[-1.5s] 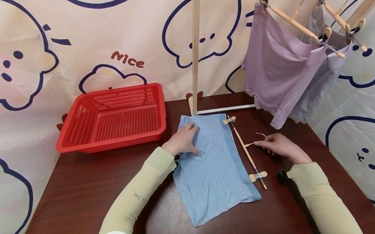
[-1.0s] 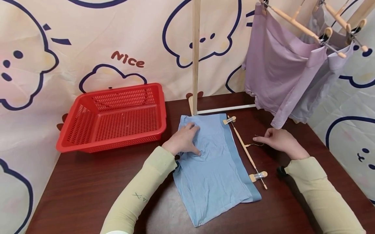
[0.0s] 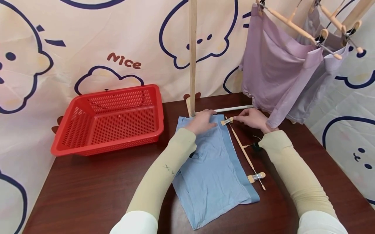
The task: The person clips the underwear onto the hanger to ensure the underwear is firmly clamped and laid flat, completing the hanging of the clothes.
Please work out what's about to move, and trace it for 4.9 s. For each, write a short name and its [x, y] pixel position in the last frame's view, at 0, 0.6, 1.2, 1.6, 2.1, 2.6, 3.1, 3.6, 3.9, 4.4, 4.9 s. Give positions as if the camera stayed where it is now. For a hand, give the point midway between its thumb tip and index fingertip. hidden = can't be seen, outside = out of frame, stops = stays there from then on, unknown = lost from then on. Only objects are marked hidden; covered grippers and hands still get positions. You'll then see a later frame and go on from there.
light blue underwear: [211, 170] [211, 170] [211, 170] [211, 170] [211, 169] [210, 169] [210, 168] [211, 166] [212, 161] [213, 156] [210, 146]
wooden clip hanger: [243, 148] [242, 148] [244, 148] [244, 148] [244, 148] [244, 147] [242, 147] [244, 147] [246, 144] [247, 141] [242, 135]
left hand: [213, 118] [213, 119] [212, 120] [212, 118] [211, 118] [212, 115] [213, 113] [207, 117] [195, 124] [179, 115] [177, 104]
right hand: [233, 119] [228, 120] [226, 117] [225, 117] [227, 115] [226, 114] [222, 114] [224, 112] [228, 109] [230, 108] [227, 102]

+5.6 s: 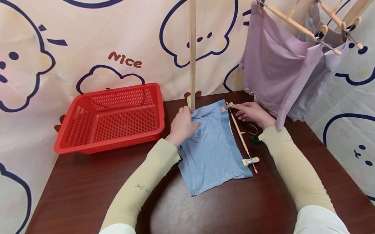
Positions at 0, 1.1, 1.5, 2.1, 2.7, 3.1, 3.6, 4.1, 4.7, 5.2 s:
left hand: [192, 118] [238, 175] [244, 182] [243, 181] [235, 173] [231, 177] [234, 175] [232, 168] [234, 165] [233, 161]
right hand: [231, 107] [252, 147] [254, 159] [254, 157] [251, 157] [253, 167] [250, 163] [254, 159] [250, 155] [250, 153]

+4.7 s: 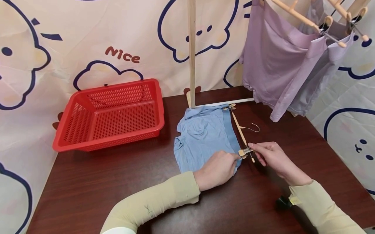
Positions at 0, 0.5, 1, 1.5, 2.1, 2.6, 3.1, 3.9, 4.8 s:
light blue underwear: [206, 138] [206, 138] [207, 138] [207, 138] [208, 139] [221, 149] [217, 141] [221, 138] [248, 91]
wooden clip hanger: [240, 129] [240, 127] [238, 128] [238, 129] [237, 129] [240, 122] [239, 117] [237, 109] [257, 55]
left hand: [234, 162] [233, 157] [237, 156] [237, 157] [239, 165] [221, 128] [195, 79] [191, 55] [191, 55]
right hand: [250, 151] [250, 149] [245, 150] [235, 132] [230, 126] [233, 120] [235, 114] [236, 107] [257, 56]

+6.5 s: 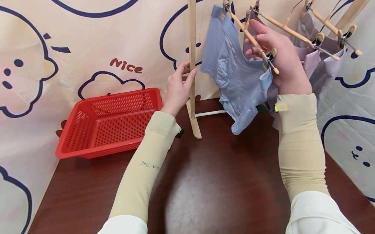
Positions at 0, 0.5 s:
light blue underwear: [238, 74] [249, 73]
wooden clip hanger: [246, 33] [258, 32]
right hand: [250, 29] [256, 35]

